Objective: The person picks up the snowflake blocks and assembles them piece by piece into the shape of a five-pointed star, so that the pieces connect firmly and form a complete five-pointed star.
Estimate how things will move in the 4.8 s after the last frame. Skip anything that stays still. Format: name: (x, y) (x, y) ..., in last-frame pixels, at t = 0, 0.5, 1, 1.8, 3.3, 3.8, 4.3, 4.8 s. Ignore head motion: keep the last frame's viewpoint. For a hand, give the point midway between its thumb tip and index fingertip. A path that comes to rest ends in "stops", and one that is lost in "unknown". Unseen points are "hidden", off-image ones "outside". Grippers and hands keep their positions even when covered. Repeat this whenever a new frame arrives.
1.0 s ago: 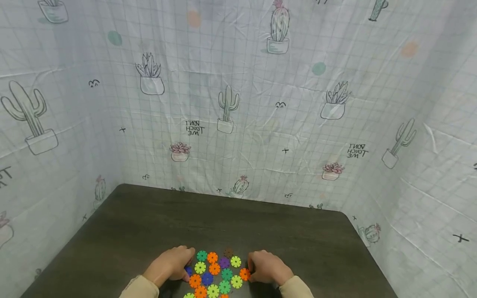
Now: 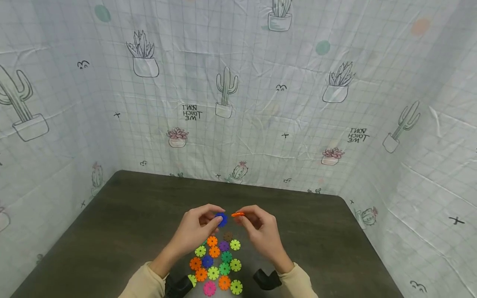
orange snowflake block: (238, 214) (234, 220) (234, 220) (231, 224) (230, 212) (227, 208) (226, 205) (227, 205)
yellow-green snowflake block: (235, 245) (235, 245) (235, 245) (235, 245) (235, 244) (237, 246) (234, 213) (232, 213)
right hand: (245, 215) (242, 220) (244, 220) (241, 223) (242, 245) (245, 243) (242, 215) (242, 215)

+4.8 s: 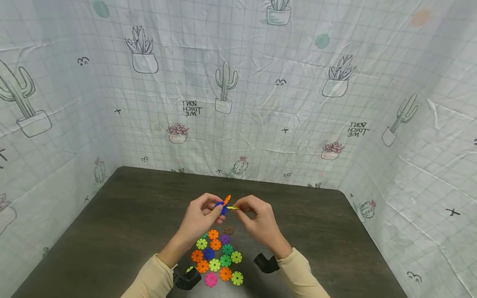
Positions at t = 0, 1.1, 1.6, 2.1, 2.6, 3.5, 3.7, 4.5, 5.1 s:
blue snowflake block: (221, 208) (223, 212) (223, 213) (219, 218) (214, 211) (168, 223) stops
orange snowflake block: (227, 199) (229, 203) (229, 203) (224, 209) (221, 203) (173, 214) stops
yellow-green snowflake block: (233, 208) (231, 211) (230, 212) (226, 218) (223, 211) (175, 220) stops
green snowflake block: (206, 236) (206, 236) (206, 236) (206, 236) (206, 236) (206, 236) (206, 236) (205, 237) (220, 212)
brown snowflake block: (229, 230) (229, 230) (229, 230) (229, 230) (229, 230) (229, 230) (230, 229) (236, 237) (240, 205)
left hand: (231, 204) (233, 207) (232, 209) (229, 214) (222, 208) (175, 214) unknown
right hand: (242, 209) (242, 212) (242, 214) (237, 219) (234, 212) (237, 233) (236, 231) (243, 240) (248, 206)

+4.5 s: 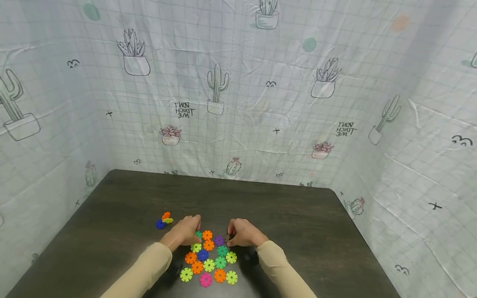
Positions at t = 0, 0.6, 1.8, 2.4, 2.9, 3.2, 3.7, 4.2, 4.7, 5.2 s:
green snowflake block: (198, 235) (212, 209) (220, 208) (218, 214) (210, 202) stops
brown snowflake block: (230, 235) (232, 202) (229, 206) (225, 211) (220, 199) (221, 198) stops
purple snowflake block: (219, 241) (219, 241) (219, 241) (219, 241) (219, 241) (219, 241) (217, 241) (219, 245) (224, 219) (229, 203)
left hand: (208, 235) (224, 206) (229, 205) (227, 210) (221, 197) (222, 196) stops
right hand: (237, 239) (241, 205) (239, 206) (234, 213) (230, 206) (221, 231) (225, 241) (228, 245) (231, 220) (236, 204)

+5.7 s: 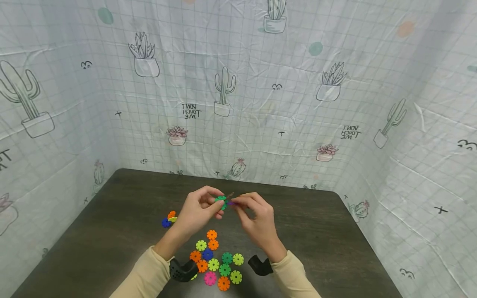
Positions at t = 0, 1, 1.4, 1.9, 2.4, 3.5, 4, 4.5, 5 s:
green snowflake block: (221, 203) (217, 212) (217, 213) (218, 211) (196, 216) hidden (175, 219) stops
brown snowflake block: (230, 195) (226, 206) (226, 207) (227, 206) hidden hidden (181, 222) stops
purple snowflake block: (231, 204) (226, 214) (225, 216) (225, 213) (203, 218) hidden (181, 226) stops
orange snowflake block: (213, 244) (213, 244) (213, 244) (213, 244) (213, 244) (213, 244) (216, 244) (216, 243) (229, 217)
yellow-green snowflake block: (238, 259) (238, 259) (238, 259) (238, 259) (238, 259) (238, 259) (241, 260) (242, 259) (245, 214)
left hand: (232, 199) (229, 211) (228, 212) (229, 207) (207, 213) (210, 218) (226, 246) (225, 243) (239, 215)
right hand: (241, 203) (239, 214) (236, 216) (234, 214) (240, 231) (247, 259) (247, 259) (248, 257) (252, 219)

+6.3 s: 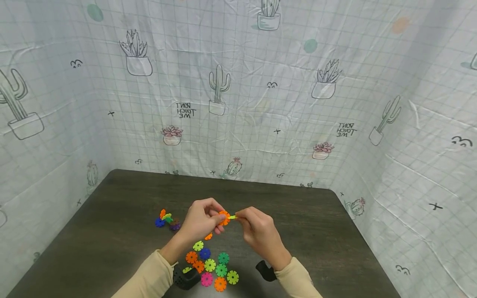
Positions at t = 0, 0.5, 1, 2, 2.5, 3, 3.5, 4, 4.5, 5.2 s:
orange snowflake block: (224, 218) (221, 219) (220, 211) (220, 208) (218, 207) (219, 208) (221, 210) (219, 213) (218, 216) (213, 206)
yellow-green snowflake block: (232, 218) (228, 218) (229, 208) (229, 201) (227, 198) (226, 198) (228, 201) (226, 204) (225, 208) (221, 198)
green snowflake block: (224, 258) (224, 258) (224, 258) (223, 258) (227, 256) (231, 210) (231, 209) (228, 212) (226, 215) (222, 206)
left hand: (235, 214) (232, 215) (232, 207) (230, 203) (229, 203) (229, 204) (231, 207) (230, 210) (229, 212) (223, 202)
right hand: (245, 217) (241, 218) (241, 212) (230, 258) (234, 253) (241, 211) (241, 210) (240, 214) (238, 217) (231, 210)

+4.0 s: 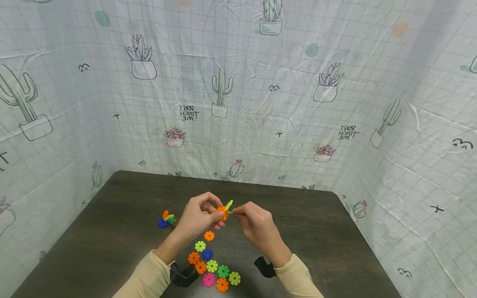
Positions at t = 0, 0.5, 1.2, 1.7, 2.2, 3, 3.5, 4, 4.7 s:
orange snowflake block: (222, 214) (221, 217) (216, 206) (199, 204) (190, 213) (188, 211) stops
yellow-green snowflake block: (229, 204) (228, 208) (223, 199) (206, 199) (197, 211) (192, 208) (192, 208) hidden hidden
green snowflake block: (230, 213) (228, 216) (225, 207) (207, 205) (196, 216) (193, 216) (191, 215) hidden hidden
yellow-green snowflake block: (200, 246) (200, 246) (200, 246) (200, 246) (200, 246) (200, 246) (201, 248) (214, 218) (229, 212)
yellow-green snowflake block: (235, 278) (235, 278) (235, 278) (235, 278) (235, 278) (235, 279) (235, 279) (237, 233) (237, 212)
left hand: (232, 211) (231, 213) (226, 203) (209, 200) (200, 208) (211, 223) (210, 248) (224, 218) (239, 210)
right hand: (242, 215) (240, 218) (234, 211) (237, 222) (233, 260) (242, 279) (243, 278) (245, 235) (249, 213)

